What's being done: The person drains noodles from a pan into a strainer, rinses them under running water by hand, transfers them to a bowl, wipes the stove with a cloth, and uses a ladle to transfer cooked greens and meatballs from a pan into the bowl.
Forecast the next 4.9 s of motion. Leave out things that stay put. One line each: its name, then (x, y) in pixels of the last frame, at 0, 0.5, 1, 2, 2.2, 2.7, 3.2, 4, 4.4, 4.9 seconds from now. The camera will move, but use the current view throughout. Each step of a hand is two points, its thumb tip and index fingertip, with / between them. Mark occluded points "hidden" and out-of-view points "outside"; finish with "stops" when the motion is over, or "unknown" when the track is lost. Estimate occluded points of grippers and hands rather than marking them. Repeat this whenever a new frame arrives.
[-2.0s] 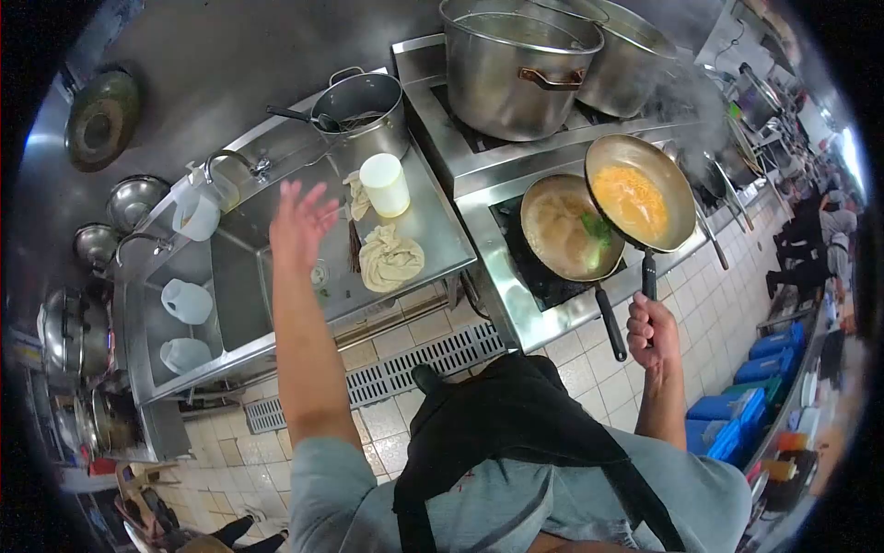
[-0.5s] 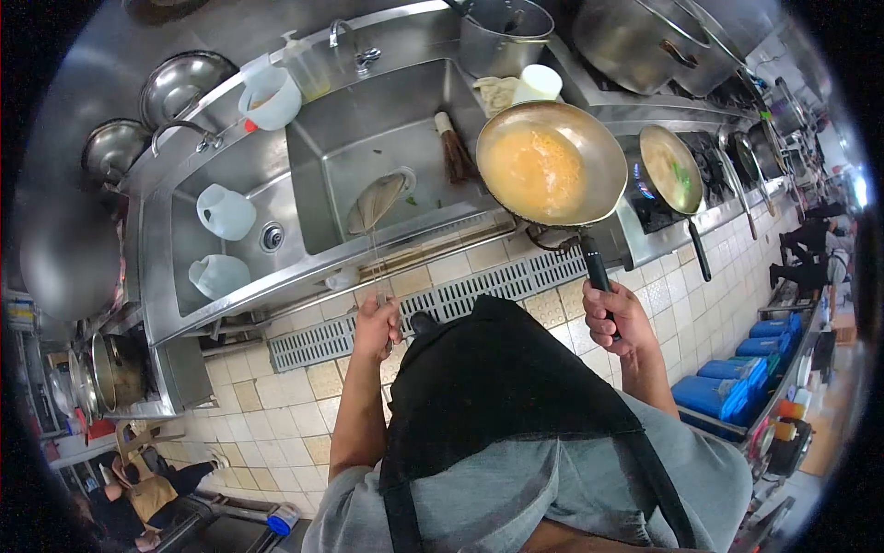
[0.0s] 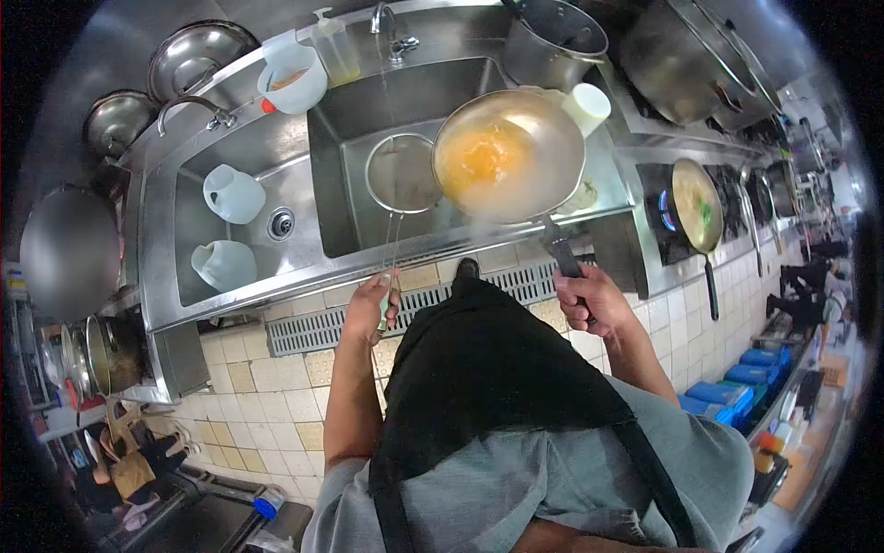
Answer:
metal frying pan with black handle: (508, 158) (455, 116) (438, 96) hidden hidden hidden hidden hidden hidden hidden
wire mesh strainer with long handle: (405, 174) (400, 150) (377, 154) (389, 136) (405, 135) (397, 134) (407, 137) (369, 108) (380, 114) (370, 109)
bunch of yellow noodles: (486, 158) (427, 129) (374, 156) (379, 134) (393, 132) (389, 135) (380, 126) (364, 110) (384, 119) (370, 114)
left hand: (387, 279)/(397, 275) (401, 251)/(412, 253) (374, 253)/(384, 256) (368, 251)/(375, 259) (380, 245)/(385, 256) (379, 236)/(381, 249) (381, 241)/(382, 236) (362, 208)/(370, 213) stops
right hand: (564, 280)/(568, 283) (531, 204)/(535, 205) (507, 201)/(516, 197) (447, 121)/(456, 138) (401, 94)/(411, 103) (405, 47)/(413, 48) (390, 107)/(389, 102) (385, 77)/(380, 78) (385, 116)/(378, 110) (375, 109)/(374, 93)

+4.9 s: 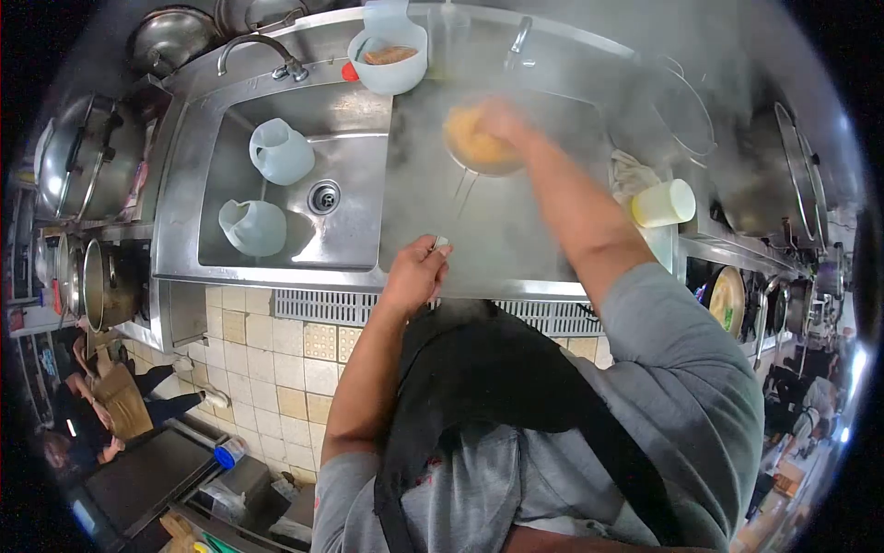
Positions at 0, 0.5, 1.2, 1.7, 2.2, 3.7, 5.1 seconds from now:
wire mesh strainer with long handle: (483, 137) (484, 135) (498, 155) (471, 118) (487, 131) (498, 111) (500, 117)
bunch of yellow noodles: (475, 135) (484, 134) (497, 155) (468, 117) (481, 134) (485, 114) (492, 117)
left hand: (447, 249)/(452, 255) (452, 255)/(449, 266) (461, 271)/(457, 281) (450, 234)/(448, 243) (454, 246)/(454, 255) (468, 234)/(469, 242) (468, 235)/(468, 243)
right hand: (475, 125)/(477, 106) (486, 102)/(481, 94) (452, 115)/(449, 112) (472, 111)/(469, 99) (476, 115)/(465, 101) (485, 107)/(488, 97) (536, 69)/(530, 63)

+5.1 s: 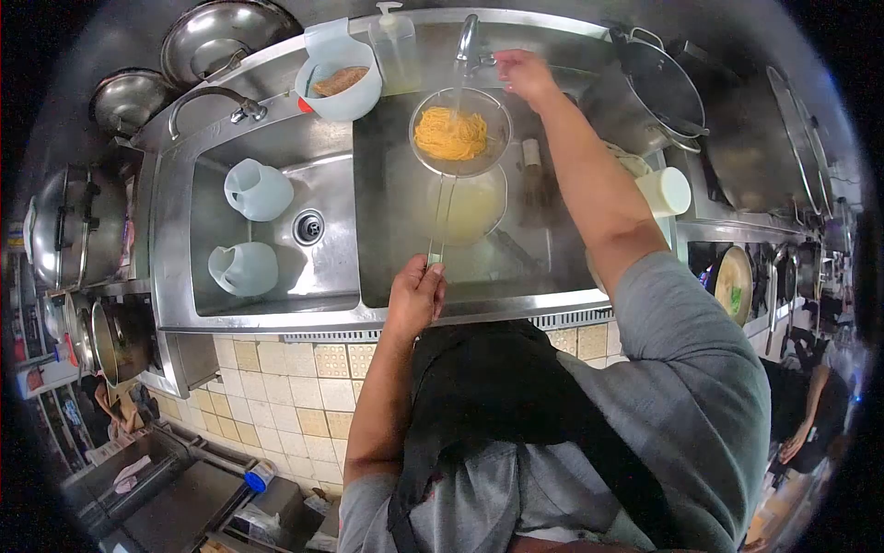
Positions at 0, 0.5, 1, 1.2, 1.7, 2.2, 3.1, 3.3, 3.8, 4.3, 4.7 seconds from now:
wire mesh strainer with long handle: (460, 133) (456, 132) (460, 142) (464, 157) (569, 226) (612, 247) (627, 280) (632, 280) (632, 279) (633, 278) (633, 270)
bunch of yellow noodles: (450, 134) (446, 134) (451, 143) (456, 159) (560, 220) (607, 241) (613, 260) (617, 266) (624, 268) (621, 265) (632, 280)
crumpled beige cloth: hidden hidden hidden hidden (618, 264) (626, 265) (668, 269) stops
left hand: (441, 267)/(443, 273) (433, 271)/(433, 283) (438, 279)/(440, 285) (434, 296)/(437, 299) (456, 329)/(455, 335) (503, 348)/(501, 351) (528, 340)/(525, 343) (530, 337)/(525, 340) (530, 328)/(523, 332) (531, 329)/(526, 332) (534, 326)/(530, 329)
right hand: (497, 67)/(491, 61) (486, 60)/(486, 51) (478, 51)/(478, 57) (489, 66)/(489, 75) (637, 247)/(635, 240) (631, 286)/(640, 267) (605, 266)/(610, 255) (618, 265)/(621, 252) (624, 264)/(637, 253) (621, 260)/(623, 254) (659, 269)/(663, 255)

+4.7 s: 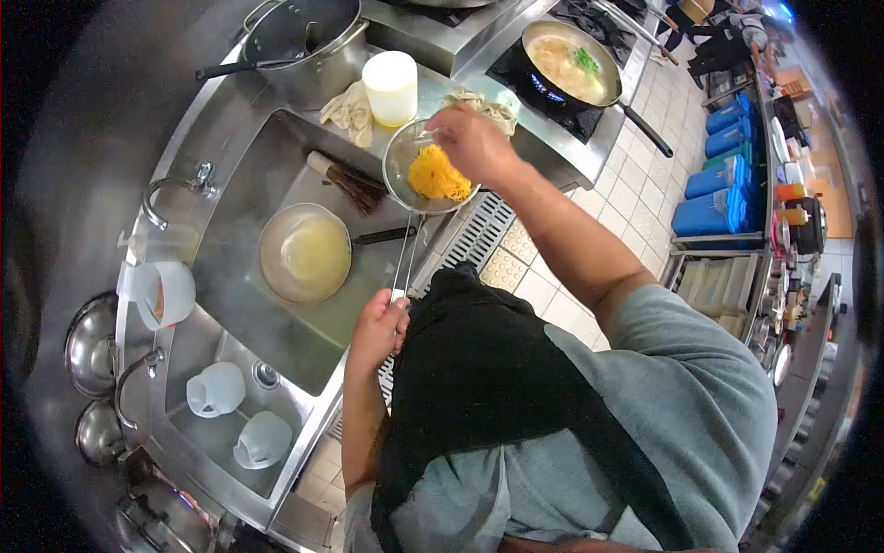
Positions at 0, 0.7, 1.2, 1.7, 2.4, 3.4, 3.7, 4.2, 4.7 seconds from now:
wire mesh strainer with long handle: (431, 167) (432, 171) (433, 173) (441, 173) (584, 207) (682, 203) (670, 201) (667, 222) (713, 256)
bunch of yellow noodles: (439, 174) (443, 149) (421, 171) (438, 177) (568, 197) (664, 192) (669, 206) (646, 224) (699, 244)
left hand: (404, 301)/(406, 305) (405, 304)/(407, 309) (405, 306)/(410, 311) (409, 308)/(413, 304) (489, 321)/(495, 313) (591, 260)/(593, 259) (571, 250)/(574, 251) (577, 263)/(580, 265) (646, 287)/(646, 289)
right hand: (441, 142)/(430, 129) (459, 126)/(441, 109) (427, 173)/(424, 145) (442, 170)/(430, 154) (584, 214)/(577, 190) (662, 205)/(675, 180) (684, 200)/(680, 184) (661, 229)/(659, 214) (699, 250)/(715, 242)

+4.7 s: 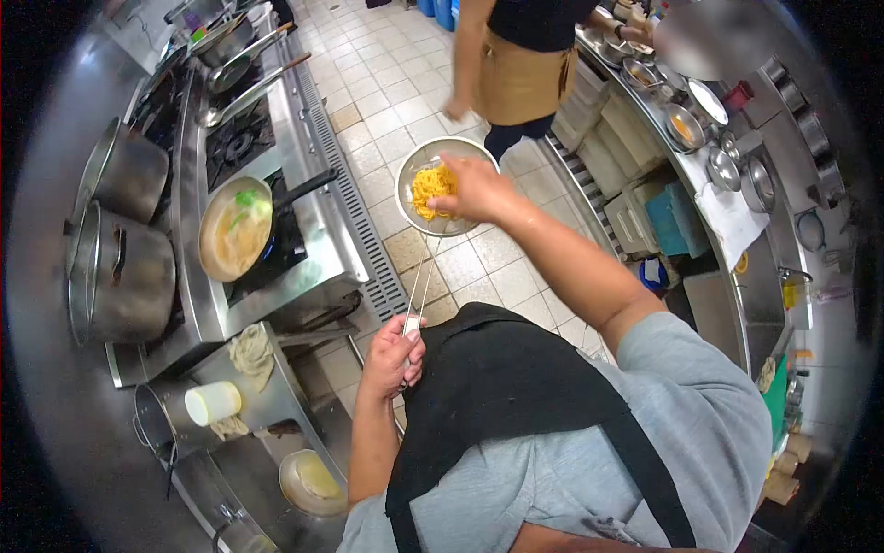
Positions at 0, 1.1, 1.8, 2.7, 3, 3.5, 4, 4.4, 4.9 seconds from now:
wire mesh strainer with long handle: (446, 187) (474, 20) outside outside outside outside outside outside outside
bunch of yellow noodles: (434, 191) (475, 25) outside outside outside outside outside outside outside
left hand: (416, 331)/(424, 324) (427, 71)/(433, 74) (418, 18)/(422, 21) outside outside outside outside stops
right hand: (437, 198)/(446, 157) (486, 18)/(489, 8) outside outside outside outside outside outside outside

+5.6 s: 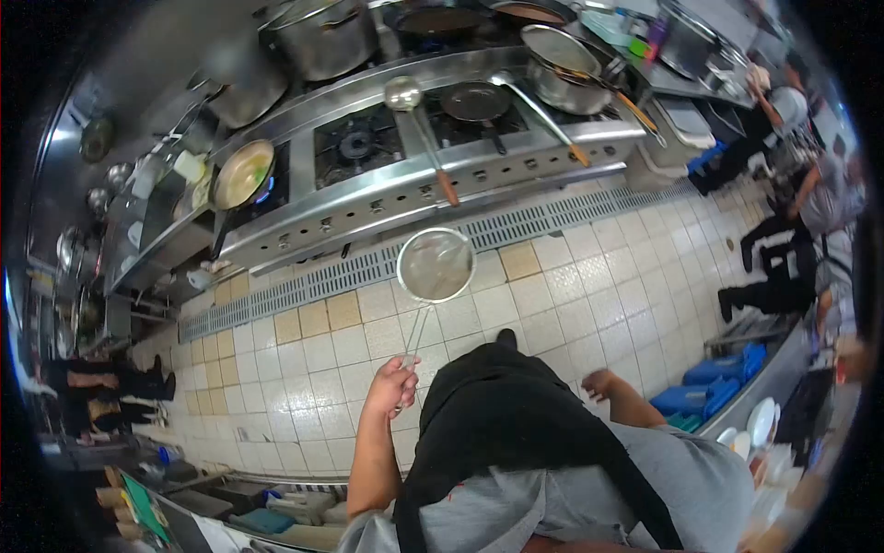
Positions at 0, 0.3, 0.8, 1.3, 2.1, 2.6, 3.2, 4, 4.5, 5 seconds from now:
wire mesh strainer with long handle: (437, 264) (349, 300) (242, 347) (170, 313) (144, 212) (132, 149) (165, 136) hidden hidden hidden
long metal ladle with wooden handle: (425, 141) (425, 141) (425, 141) (405, 139) (342, 145) (280, 213) (204, 202) (189, 215) (184, 220) (207, 213)
left hand: (414, 367)/(420, 363) (366, 377)/(369, 372) (292, 391)/(293, 386) (206, 356)/(207, 352) (163, 256)/(159, 254) (141, 201)/(136, 195) (151, 158)/(152, 154) (221, 335)/(223, 332) (205, 298)/(210, 298) (210, 308)/(214, 311)
right hand: (584, 391)/(580, 386) (567, 346)/(571, 350) (428, 187)/(435, 187) (397, 195)/(400, 203) (329, 203)/(331, 207) (279, 282)/(282, 286) (198, 254)/(214, 239) (191, 239)/(196, 235) (182, 259)/(195, 249) (201, 251)/(216, 236)

